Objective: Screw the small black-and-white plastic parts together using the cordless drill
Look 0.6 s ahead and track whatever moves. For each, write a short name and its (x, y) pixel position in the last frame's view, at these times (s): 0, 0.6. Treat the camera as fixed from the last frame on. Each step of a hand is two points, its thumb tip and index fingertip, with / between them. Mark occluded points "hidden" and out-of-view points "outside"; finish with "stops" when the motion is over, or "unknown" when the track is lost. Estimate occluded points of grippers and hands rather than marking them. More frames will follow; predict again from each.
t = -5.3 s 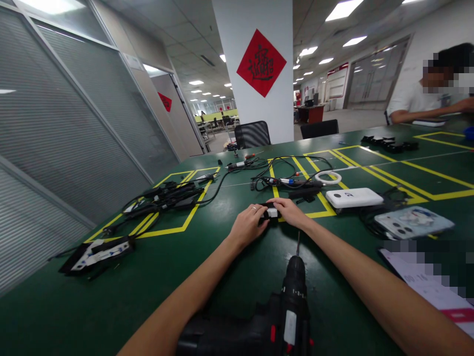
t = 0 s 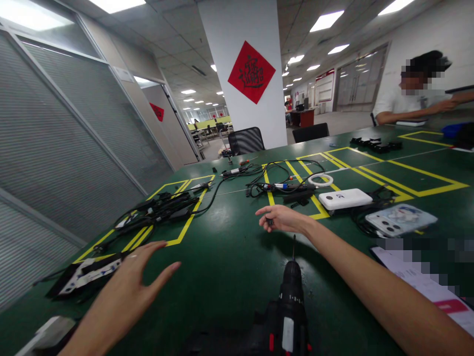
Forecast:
left hand: (175, 263)/(169, 243) (259, 228)/(264, 218)
right hand: (267, 219)/(258, 214) (253, 221)/(246, 211)

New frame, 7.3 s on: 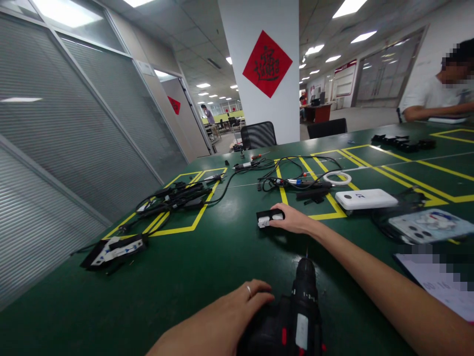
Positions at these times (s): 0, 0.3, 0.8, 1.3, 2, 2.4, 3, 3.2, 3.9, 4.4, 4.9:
black cordless drill: (290, 321) (290, 321) (231, 310) (147, 294) (207, 280) (208, 276) (219, 272) (218, 272) (215, 274) stops
left hand: outside/(280, 299) (263, 327)/(277, 300) unknown

